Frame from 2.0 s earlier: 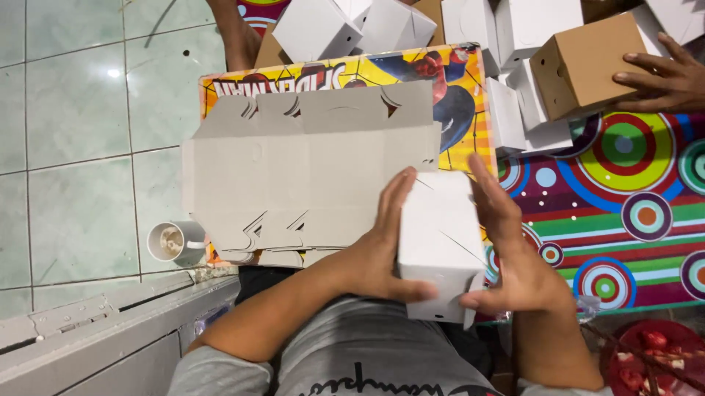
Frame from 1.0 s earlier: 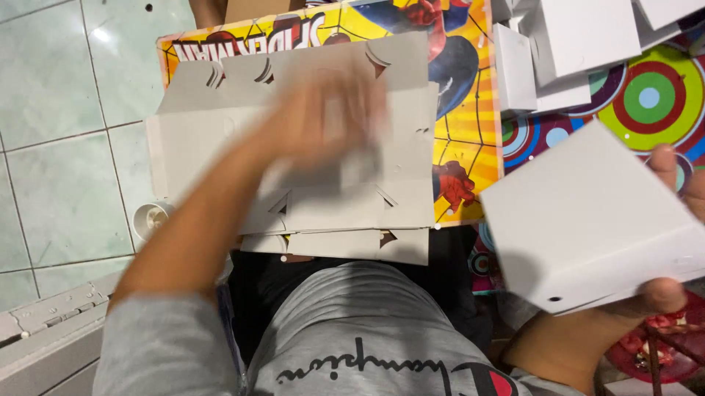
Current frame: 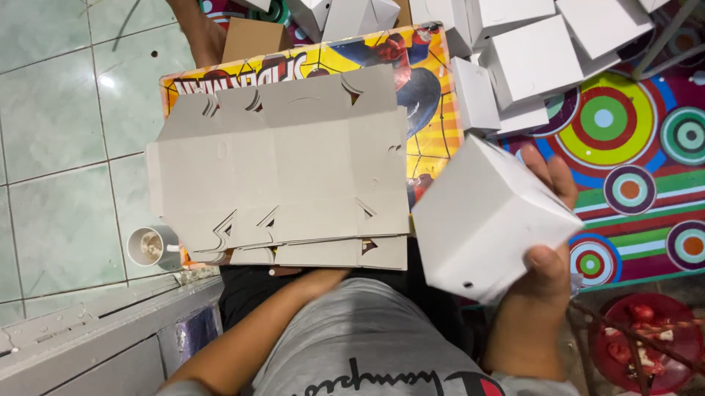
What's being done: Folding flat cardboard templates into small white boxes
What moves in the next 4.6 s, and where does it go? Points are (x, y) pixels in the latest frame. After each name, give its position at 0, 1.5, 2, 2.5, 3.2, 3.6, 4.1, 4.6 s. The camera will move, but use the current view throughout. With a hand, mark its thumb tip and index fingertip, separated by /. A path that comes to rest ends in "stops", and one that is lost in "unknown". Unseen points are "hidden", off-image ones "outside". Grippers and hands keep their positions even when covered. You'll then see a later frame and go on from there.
white cardboard box: (490, 220) (398, 205) (393, 220) (369, 183) (375, 209) (374, 209) (372, 214) (375, 204)
left hand: (364, 272)/(358, 257) (366, 236)/(388, 171) (381, 292)/(367, 171) (307, 174)/(390, 185) (374, 250)/(327, 152) (372, 252)/(349, 162) (368, 259)/(345, 165) (384, 277)/(314, 165)
right hand: (535, 256)/(556, 164) (420, 256)/(456, 159) (417, 302)/(433, 200) (410, 232)/(403, 182) (407, 235)/(414, 160) (405, 239)/(413, 159) (420, 260)/(411, 174) (429, 212)/(432, 180)

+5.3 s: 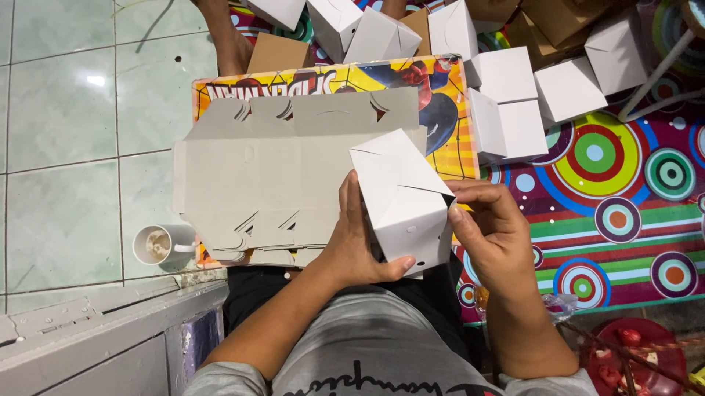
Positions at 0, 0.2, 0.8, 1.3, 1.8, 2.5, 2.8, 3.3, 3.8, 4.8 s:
white cardboard box: (403, 200) (398, 197) (397, 183) (402, 199) (364, 5) hidden hidden hidden hidden hidden
white cardboard box template: (297, 171) (297, 171) (297, 171) (297, 171) (297, 171) (304, 168) (305, 166) (306, 165) (324, 170) (333, 179)
left hand: (410, 269)/(348, 170) (410, 267)/(344, 168) (405, 247)/(399, 198) (355, 221)/(343, 170) (294, 201)/(266, 166) (378, 249)/(373, 220) (350, 247)/(349, 218) (330, 197)/(333, 197) (381, 198)/(376, 203) (331, 343)/(320, 331)
right hand: (457, 211)/(461, 198) (456, 208)/(461, 198) (440, 294)/(405, 211) (435, 228)/(479, 157) outside (451, 211)/(438, 190) (428, 240)/(418, 212) (436, 233)/(415, 217) (434, 195)/(434, 196) (431, 190)/(438, 181)

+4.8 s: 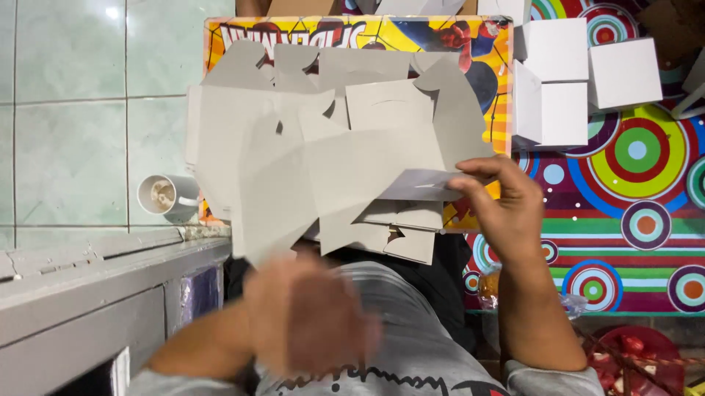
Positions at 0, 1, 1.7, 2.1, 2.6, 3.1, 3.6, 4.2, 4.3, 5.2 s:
white cardboard box template: (347, 154) (374, 119) (368, 134) (408, 157) (427, 144) (426, 153) (425, 165) (419, 169) (421, 169) (428, 171)
left hand: (328, 320)/(317, 306) (395, 183)/(406, 156) (280, 149)/(303, 148) (300, 112)/(328, 105) (384, 165)/(380, 102) (395, 173)/(392, 108) (405, 185)/(401, 147) (397, 170)/(384, 125) (400, 168)/(397, 128) (417, 169)/(407, 166)
right hand: (454, 178)/(462, 169) (431, 184)/(441, 181) (530, 193)/(549, 121) (484, 187)/(487, 185) (523, 163)/(543, 156) (471, 169)/(509, 144) (399, 237)/(418, 170) (392, 230)/(414, 175) (392, 228)/(413, 176) (385, 226)/(435, 190)

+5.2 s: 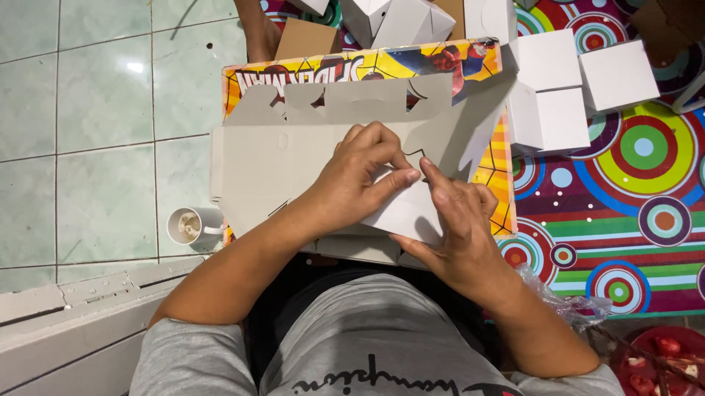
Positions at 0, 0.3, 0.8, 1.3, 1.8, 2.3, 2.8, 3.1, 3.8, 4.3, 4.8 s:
white cardboard box template: (424, 176) (432, 171) (420, 122) (385, 125) (350, 101) (329, 116) (351, 167) (351, 184) (369, 193) (361, 189) (357, 197)
left hand: (416, 176)/(407, 174) (384, 152)/(372, 81) (308, 127)/(379, 115) (291, 133)/(348, 119) (285, 123)/(339, 111) (291, 133)/(342, 119) (349, 238)/(297, 127) (365, 251)/(344, 159) (378, 257)/(356, 175) (369, 257)/(346, 157) (340, 208)/(318, 141)
right hand: (392, 232)/(431, 192) (407, 226)/(467, 187) (402, 235)/(415, 203) (482, 143)/(499, 128) (388, 137)/(418, 124) (357, 177)/(391, 116) (392, 178)/(403, 120) (381, 169)/(350, 152) (415, 197)/(375, 187) (388, 213)/(408, 140) (359, 236)/(391, 134)

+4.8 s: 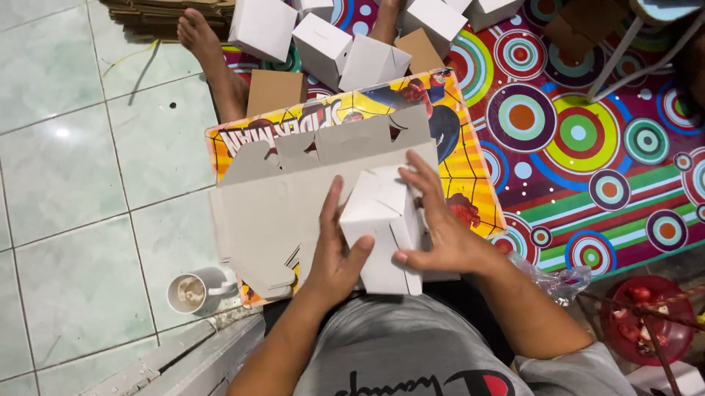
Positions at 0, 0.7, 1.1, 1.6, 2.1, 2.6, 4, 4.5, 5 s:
white cardboard box template: (383, 229) (390, 213) (390, 210) (383, 207) hidden hidden hidden hidden hidden
white cardboard box template: (308, 198) (308, 198) (308, 198) (308, 198) (308, 198) (338, 190) (328, 195) (339, 184) (362, 173)
left hand: (372, 243)/(337, 185) (383, 280)/(339, 179) (388, 278)/(353, 181) (382, 260)/(325, 185) (213, 2)/outside (379, 269)/(381, 224) (391, 214)/(388, 215) (341, 251)/(314, 228) (377, 209)/(372, 186)
right hand: (392, 264)/(399, 166) (400, 247)/(419, 166) (386, 251)/(406, 170) (403, 246)/(430, 157) (447, 210)/(454, 168) (430, 224)/(432, 191) (412, 205)/(417, 215) (445, 200)/(447, 189) (425, 205)/(425, 199)

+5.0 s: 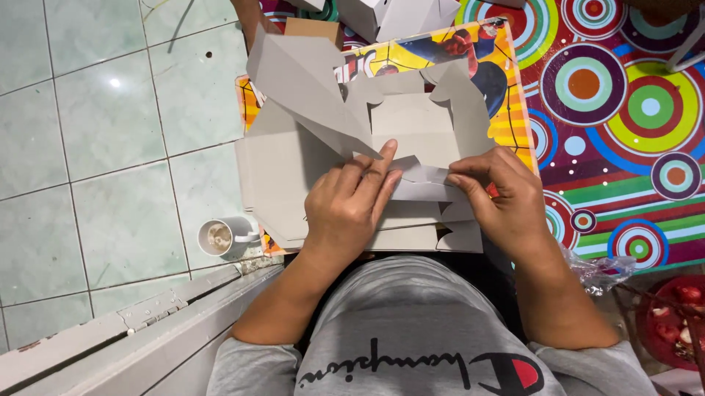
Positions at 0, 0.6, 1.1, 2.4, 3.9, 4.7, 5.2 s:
white cardboard box template: (380, 126) (387, 123) (386, 149) (422, 169) (421, 198) stops
left hand: (397, 171)/(394, 146) (414, 186)/(411, 169) (349, 180)/(349, 175) (386, 179)/(373, 175) (412, 219)/(453, 185) (347, 199)/(334, 209) (398, 221)/(396, 222)
right hand: (450, 173)/(451, 165) (440, 184)/(439, 178) (473, 238)/(502, 180) (487, 196)/(483, 194) (438, 202)/(450, 204) (438, 196)/(451, 198) (435, 199)/(447, 197)

